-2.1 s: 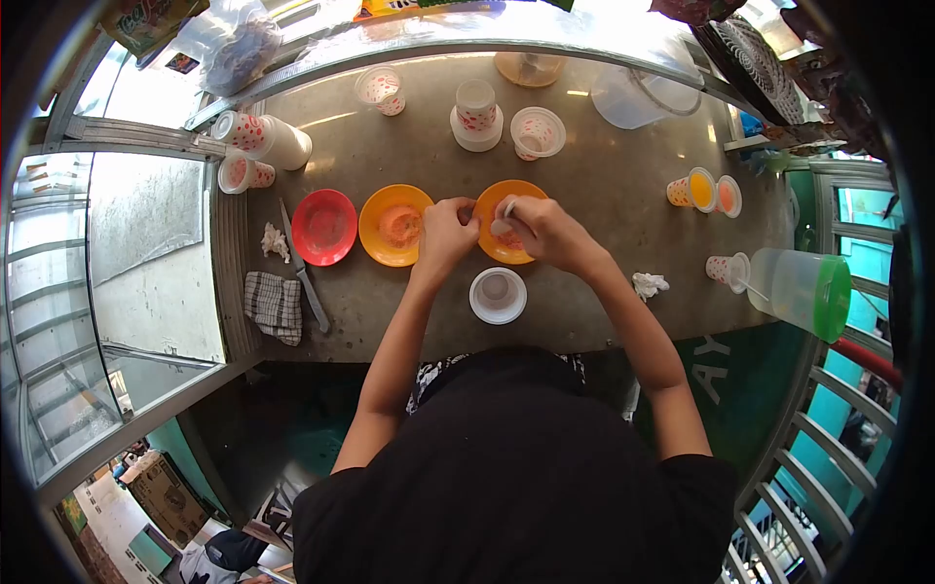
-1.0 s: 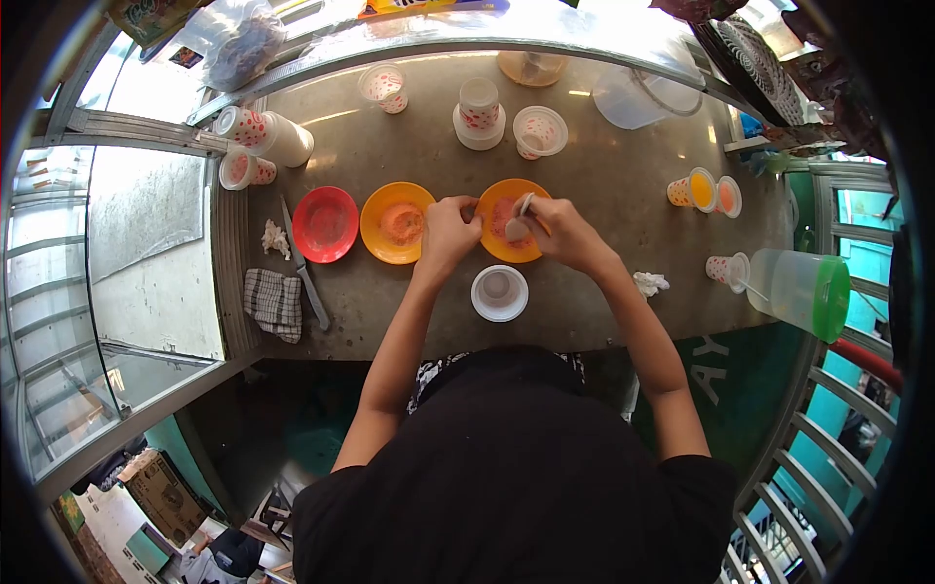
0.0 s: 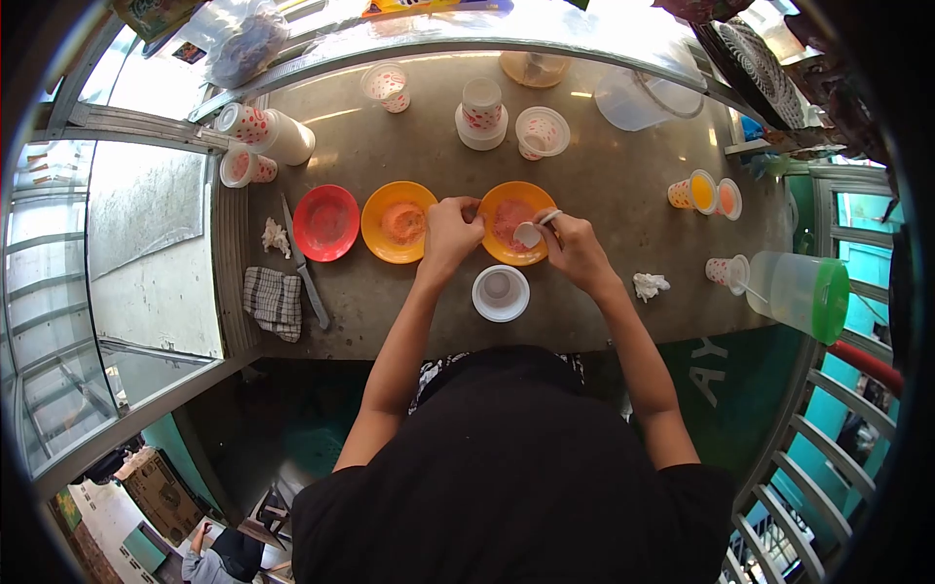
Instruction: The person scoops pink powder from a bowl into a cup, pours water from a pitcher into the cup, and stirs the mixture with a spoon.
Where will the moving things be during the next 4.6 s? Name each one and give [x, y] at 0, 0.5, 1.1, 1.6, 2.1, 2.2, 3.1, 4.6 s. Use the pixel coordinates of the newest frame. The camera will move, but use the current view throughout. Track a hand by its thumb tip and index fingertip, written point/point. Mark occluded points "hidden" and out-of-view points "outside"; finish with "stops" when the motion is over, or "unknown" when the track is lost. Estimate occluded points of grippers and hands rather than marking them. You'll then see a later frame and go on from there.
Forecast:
white plastic spoon: [538, 225] [544, 235] [563, 226] [544, 304] [526, 235] [527, 236] [553, 222] [579, 232]
left hand: [480, 212]/[476, 200] [482, 214]/[476, 203] [481, 215]/[476, 204] [482, 217]/[478, 207] [482, 218]/[478, 207] [483, 219]/[479, 209] [481, 216]/[477, 205] [483, 224]/[479, 221]
right hand: [537, 227]/[537, 223] [545, 236]/[542, 230] [560, 221]/[559, 220] [537, 307]/[530, 297] [521, 241]/[514, 229] [521, 242]/[516, 234] [553, 222]/[551, 217] [575, 226]/[572, 224]

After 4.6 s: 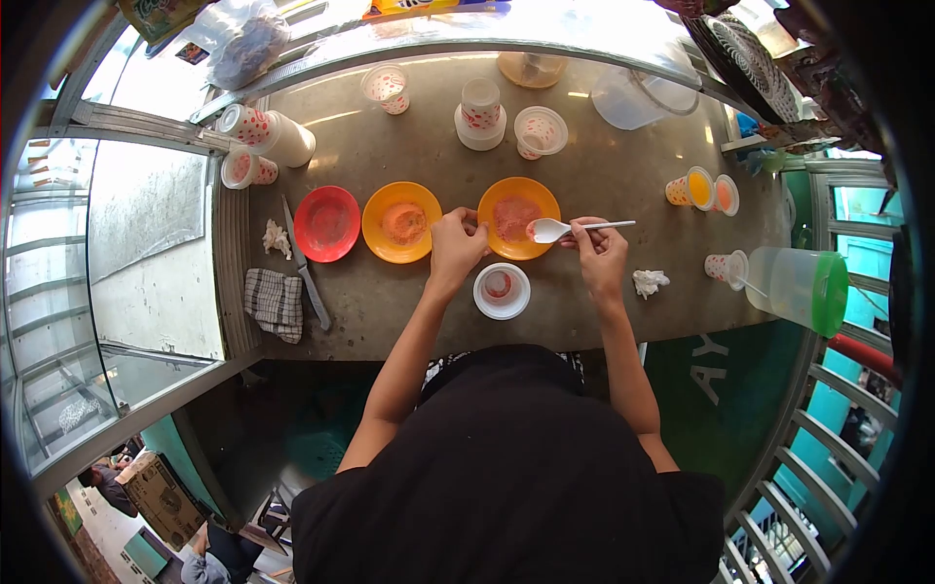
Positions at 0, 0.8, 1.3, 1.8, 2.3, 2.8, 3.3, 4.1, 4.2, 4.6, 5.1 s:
white plastic cup with pink mixture: [501, 291] [501, 291] [501, 291] [501, 291] [501, 291] [501, 291] [501, 291] [499, 288] [506, 290] [688, 288] [721, 272]
white plastic spoon: [579, 228] [580, 229] [532, 235] [564, 222] [551, 229] [556, 234] [547, 284] [522, 274] [531, 277] [711, 279] [740, 263]
left hand: [483, 222]/[480, 219] [485, 223]/[478, 219] [487, 221]/[482, 217] [488, 220]/[485, 218] [488, 217]/[483, 212] [486, 220]/[483, 217] [488, 220]/[480, 214] [519, 301]/[482, 255] [527, 296]/[491, 255] [683, 297]/[682, 247] [713, 290]/[704, 238]
right hand: [575, 222]/[571, 220] [575, 231]/[572, 221] [532, 241]/[522, 228] [561, 224]/[559, 217] [548, 229]/[545, 223] [553, 230]/[550, 227] [544, 287]/[539, 270] [666, 292]/[675, 284] [694, 300]/[694, 295] [749, 285]/[748, 279] [748, 268]/[743, 263]

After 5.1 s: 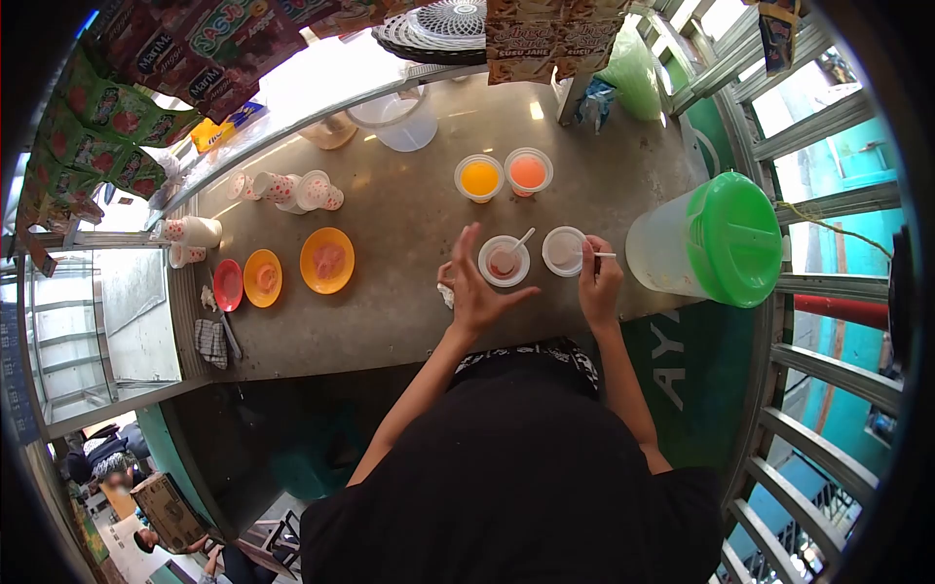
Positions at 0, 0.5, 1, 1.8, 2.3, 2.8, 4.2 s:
clear patterned plastic water cup: [565, 251] [575, 260] [593, 244] [451, 286] [471, 278] hidden hidden
white plastic spoon: [593, 254] [603, 253] [625, 252] [495, 276] [518, 269] [538, 255] [533, 256]
left hand: [529, 283]/[470, 229] [560, 279]/[573, 227] [588, 270]/[594, 216] [470, 302]/[435, 246] [484, 298]/[461, 239] unknown
right hand: [586, 243]/[585, 239] [587, 247]/[586, 239] [627, 250]/[620, 247] [507, 267]/[498, 267] [562, 256]/[547, 258] [585, 257]/[571, 253] [583, 260]/[568, 253]

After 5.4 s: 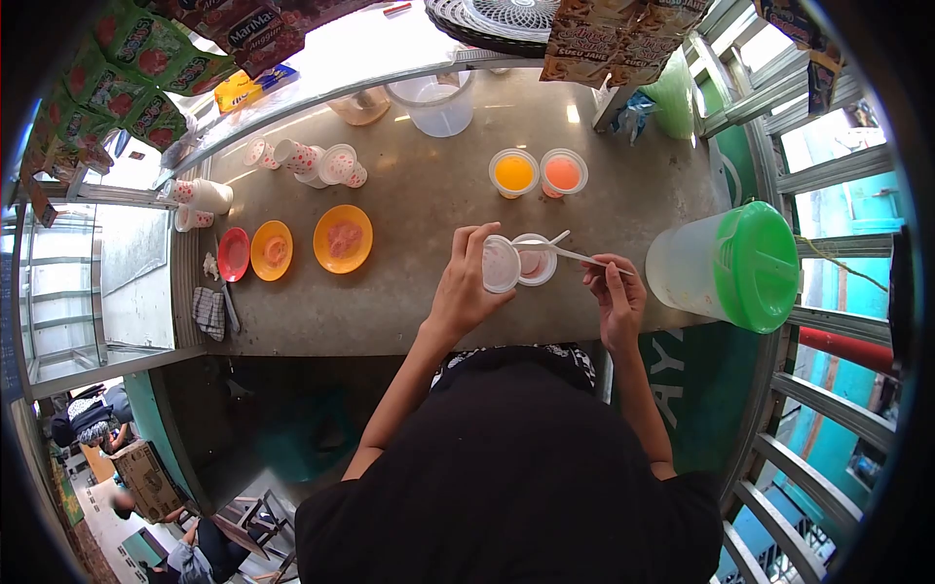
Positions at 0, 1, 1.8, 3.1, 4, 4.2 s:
white plastic cup with pink mixture: [533, 260] [533, 260] [533, 260] [531, 259] [474, 261] [462, 262]
white plastic spoon: [555, 241] [555, 241] [555, 241] [544, 243] [480, 258] [471, 261]
clear patterned plastic water cup: [498, 264] [491, 261] [590, 310] [619, 273] stops
white plastic spoon: [568, 254] [573, 258] [638, 309] [647, 276] stops
left hand: [506, 291]/[496, 225] [502, 287]/[489, 223] [584, 340]/[607, 270] [544, 267]/[514, 231] [493, 275]/[474, 228] [484, 276]/[466, 233]
right hand: [611, 265]/[595, 256] [612, 263]/[597, 256] [696, 319]/[670, 267] [550, 242]/[548, 234] [489, 266]/[484, 253] [477, 266]/[473, 256]

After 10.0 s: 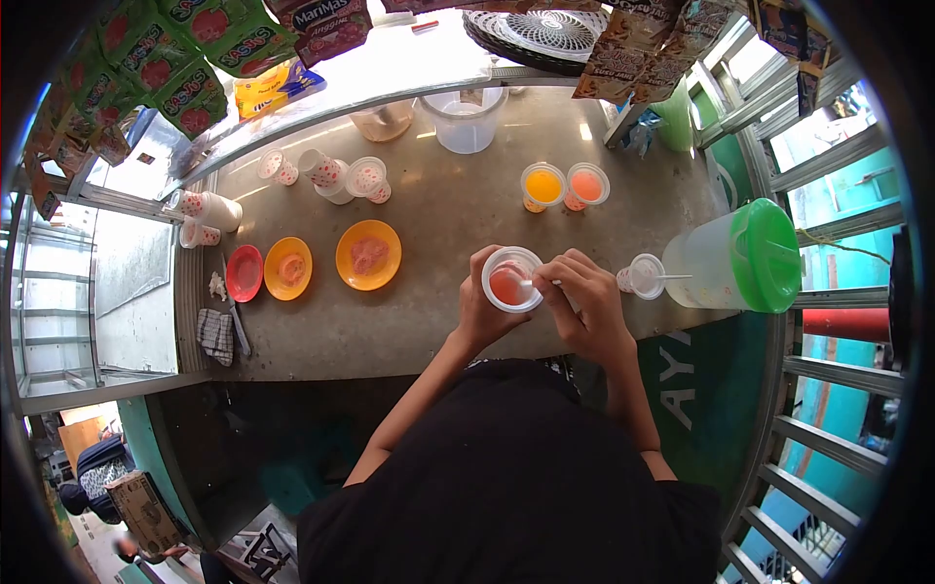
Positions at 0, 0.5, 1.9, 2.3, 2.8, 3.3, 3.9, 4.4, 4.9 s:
white plastic cup with pink mixture: [513, 279] [519, 272] [522, 295] [520, 293] [520, 285] [518, 288] [527, 285] [520, 297] [519, 292]
left hand: [538, 301]/[496, 249] [530, 301]/[512, 253] [542, 304]/[505, 263] [548, 310]/[505, 261] [536, 306]/[515, 258] [540, 300]/[500, 260] [537, 315]/[523, 257] [543, 306]/[504, 265] [538, 320]/[515, 262]
right hand: [537, 280]/[538, 278] [540, 276]/[542, 274] [549, 306]/[546, 297] [551, 286]/[549, 283] [551, 281]/[549, 275] [544, 287]/[541, 285] [549, 288]/[549, 283] [548, 291]/[548, 285] [552, 284]/[553, 281]

